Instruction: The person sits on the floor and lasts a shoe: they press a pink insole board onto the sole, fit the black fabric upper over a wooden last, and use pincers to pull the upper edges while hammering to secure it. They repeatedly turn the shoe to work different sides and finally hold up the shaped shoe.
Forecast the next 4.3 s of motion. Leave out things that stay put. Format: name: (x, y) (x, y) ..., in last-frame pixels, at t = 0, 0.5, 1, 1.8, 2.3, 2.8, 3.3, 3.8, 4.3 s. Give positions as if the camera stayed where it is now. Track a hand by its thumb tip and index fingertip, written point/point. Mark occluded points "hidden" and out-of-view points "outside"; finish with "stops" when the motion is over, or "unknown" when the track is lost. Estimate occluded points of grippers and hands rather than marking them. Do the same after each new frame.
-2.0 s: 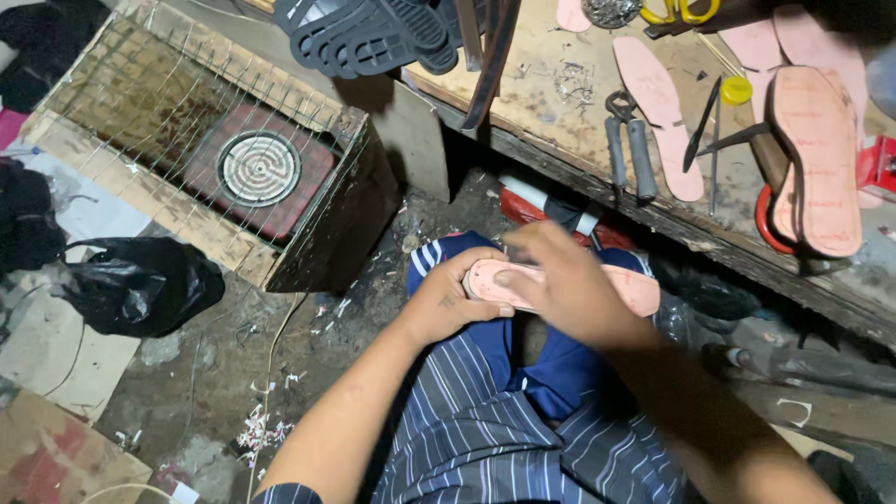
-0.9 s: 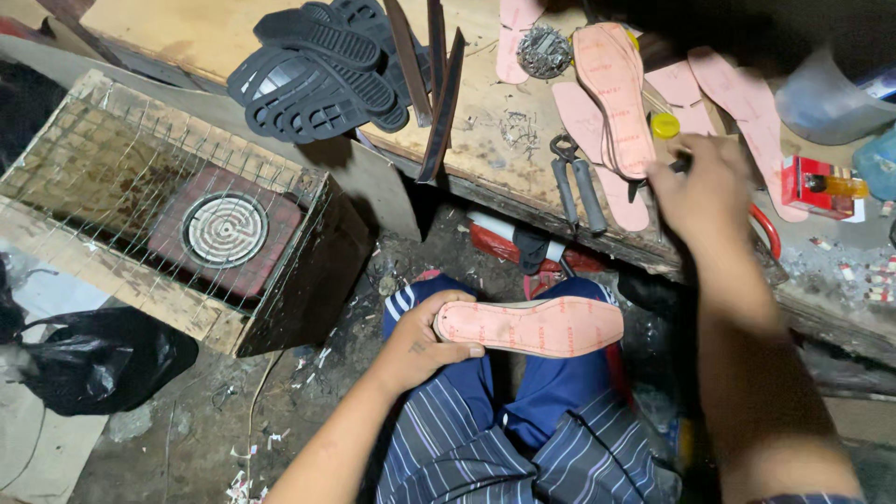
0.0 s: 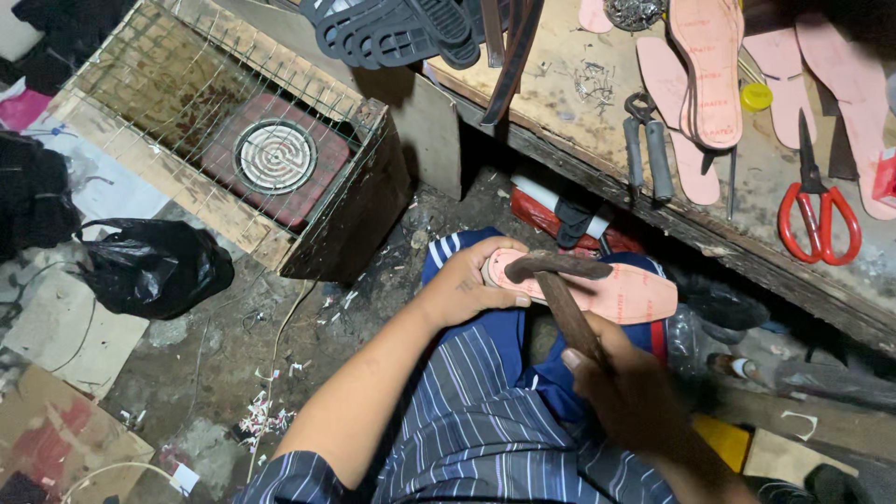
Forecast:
wooden shoe last with pink insole: (588, 290) (556, 287) (581, 296) (623, 276) (531, 293) (523, 301) (502, 333) (516, 335) (567, 280)
wooden-handled hammer: (567, 308) (588, 300) (550, 304) (825, 218) stops
left hand: (520, 304)/(527, 258) (518, 311)/(524, 263) (518, 313)/(524, 260) (599, 321)/(593, 272) (520, 269)/(530, 185) (521, 273)/(531, 211) (532, 313)/(559, 273) (520, 347)/(558, 286) (565, 308)/(575, 258)
right hand: (572, 357)/(574, 324) (574, 343)/(573, 324) (554, 346)/(558, 313) (750, 278)/(794, 251) (545, 389)/(589, 308) (534, 391)/(577, 311) (550, 324)/(573, 243) (556, 307)/(555, 276) (630, 328)/(640, 296)

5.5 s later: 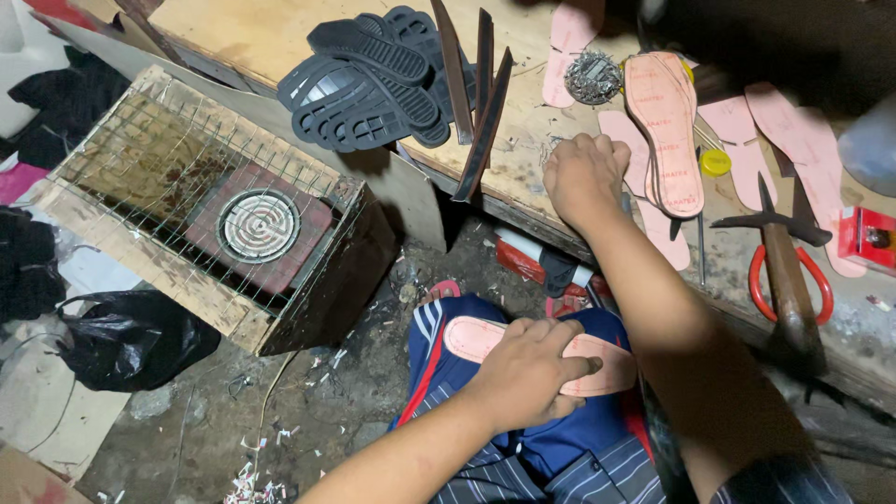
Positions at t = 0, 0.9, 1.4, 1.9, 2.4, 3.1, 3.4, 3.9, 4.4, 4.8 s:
wooden-handled hammer: (785, 277) (785, 277) (785, 277) (785, 277) (785, 277) (785, 277) (785, 277) (785, 277) (784, 278) (669, 424)
left hand: (573, 405)/(595, 367) (586, 405)/(602, 369) (581, 403)/(597, 367) (579, 400)/(594, 365) (576, 401)/(589, 360) (576, 401)/(587, 364) (578, 404)/(594, 365) (596, 379)/(602, 370) stops
right hand: (550, 165)/(556, 164) (552, 176)/(554, 164) (547, 157)/(553, 157) (560, 150)/(560, 141) (619, 279)/(618, 269) (610, 373)/(620, 366) (611, 377)/(620, 376) (609, 395)/(607, 379) (756, 317)/(810, 291) (663, 457)/(671, 434)

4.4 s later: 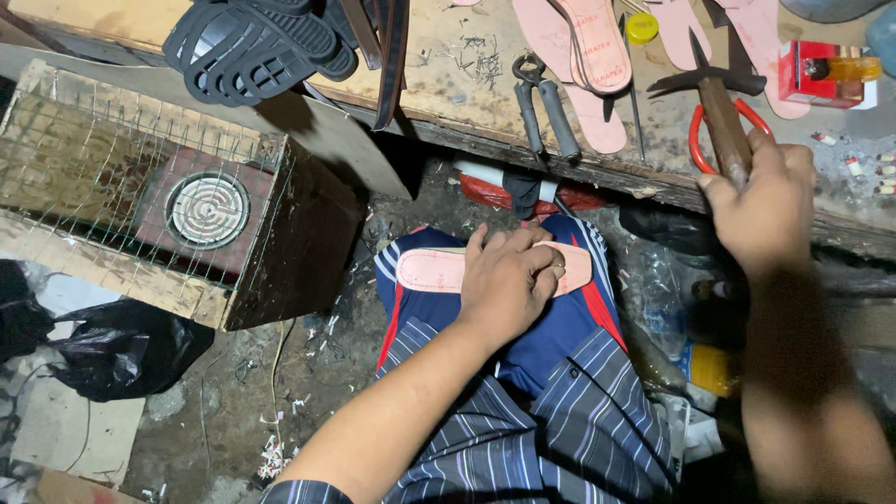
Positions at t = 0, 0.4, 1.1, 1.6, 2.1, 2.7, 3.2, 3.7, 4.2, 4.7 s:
wooden shoe last with pink insole: (493, 269) (490, 268) (490, 268) (491, 269) (490, 268) (475, 288) (448, 304) (182, 196) (136, 194) (138, 200)
wooden-handled hammer: (725, 133) (631, 303) (630, 314) (670, 336) (615, 306) (732, 126) (738, 142) stops
left hand: (558, 274)/(555, 267) (555, 272)/(550, 266) (558, 297)/(549, 267) (550, 306)/(545, 246) (552, 303)/(540, 244) (499, 293)/(508, 231) (444, 352)/(430, 274) (237, 231)/(217, 224) (150, 185)/(165, 198) (159, 197)/(156, 202)
right hand: (706, 182)/(754, 142) (632, 336)/(640, 315) (623, 344)/(633, 321) (618, 350)/(617, 345) (605, 334)/(619, 321) (691, 182)/(740, 144) (482, 251)/(483, 224) (571, 265)/(585, 225) (665, 349)/(667, 328) (647, 364)/(656, 342)

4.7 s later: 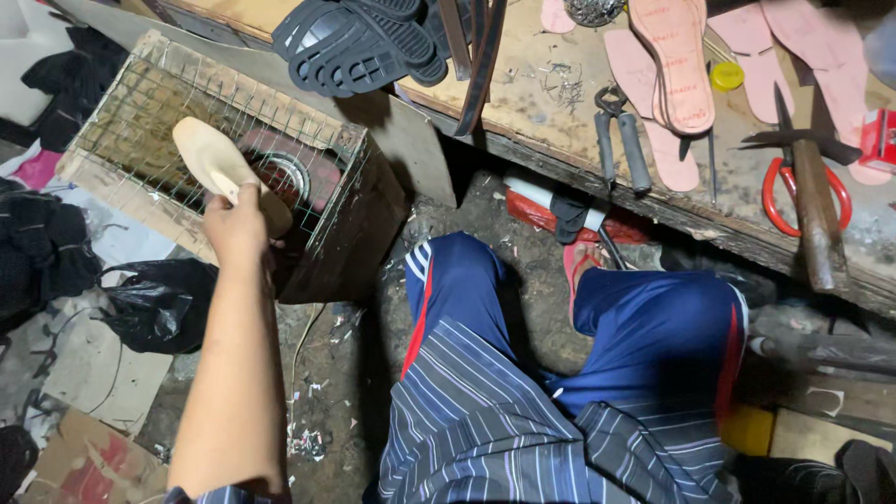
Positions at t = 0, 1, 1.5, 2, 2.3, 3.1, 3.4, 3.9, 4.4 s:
black fabric shoe upper: hidden hidden hidden hidden hidden hidden (801, 263) (546, 281) (533, 287)
right hand: (685, 408)/(697, 388) (665, 414)/(690, 387) (661, 386)/(697, 354) unknown

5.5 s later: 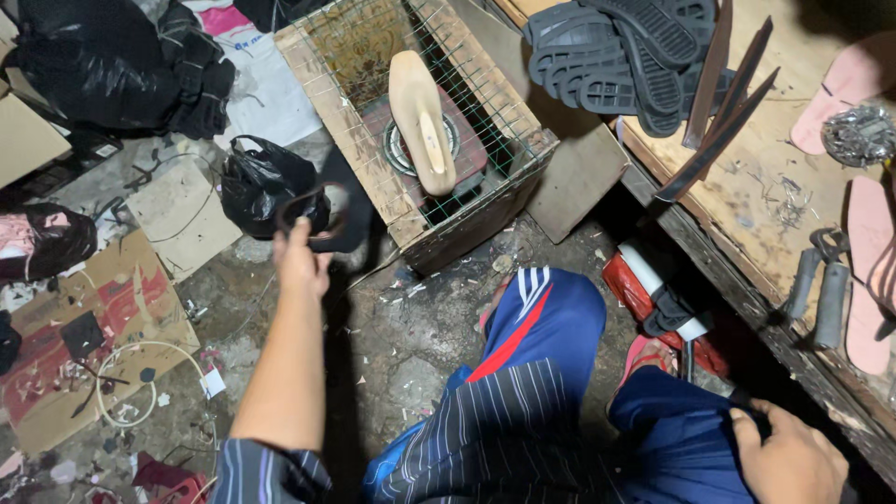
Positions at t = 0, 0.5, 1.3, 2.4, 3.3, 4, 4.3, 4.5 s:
black fabric shoe upper: (329, 213) hidden hidden hidden (447, 123) (374, 178) (339, 204) (275, 210)
left hand: (301, 211)/(288, 207) (379, 173)/(375, 168) (384, 172)/(378, 164) (384, 179)/(381, 175) (401, 141)/(406, 138) (374, 165)/(355, 163) (309, 188)/(309, 200) (244, 223)/(253, 230)
right hand: (736, 414)/(759, 409) (730, 413)/(755, 408) (724, 415)/(750, 413) (726, 414)/(753, 412) (725, 431)/(757, 432) (725, 409)/(750, 403) (723, 402)/(745, 395) (721, 392)/(731, 380)

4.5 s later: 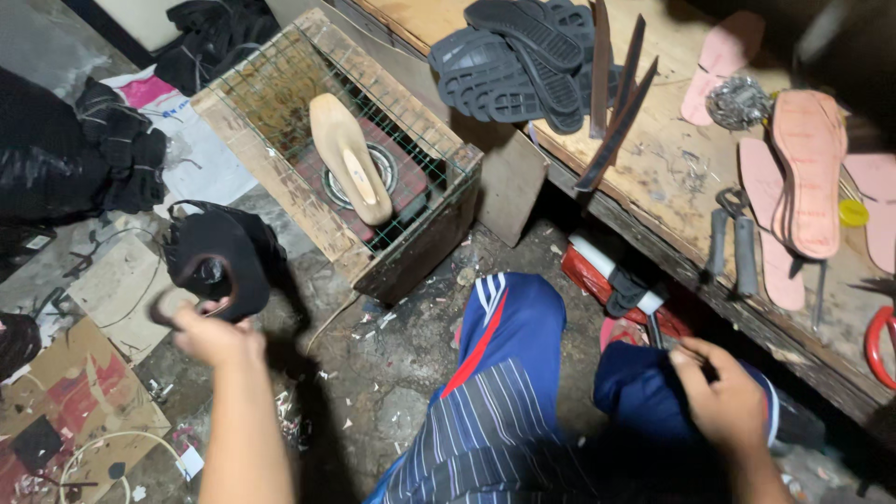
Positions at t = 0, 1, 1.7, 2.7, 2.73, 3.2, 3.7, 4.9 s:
wooden shoe last with pink insole: (350, 157) (350, 157) (452, 205) (553, 362) (553, 362) (557, 360) (557, 364) (624, 452)
black fabric shoe upper: (217, 269) (712, 349) (827, 405) (599, 356) (599, 355) (586, 374) (583, 372) (641, 396)
left hand: (185, 288)/(198, 293) (442, 239)/(383, 211) (422, 274)/(423, 255) (504, 349)/(494, 308) (502, 347)/(490, 306) (492, 335)/(472, 317) (479, 331)/(486, 331) (592, 423)/(611, 395)
right hand: (676, 355)/(684, 341) (776, 384)/(763, 352) outside (695, 374)/(689, 365) (693, 376)/(687, 370) (677, 390)/(677, 393) (678, 394)/(676, 393) (729, 322)/(727, 316)

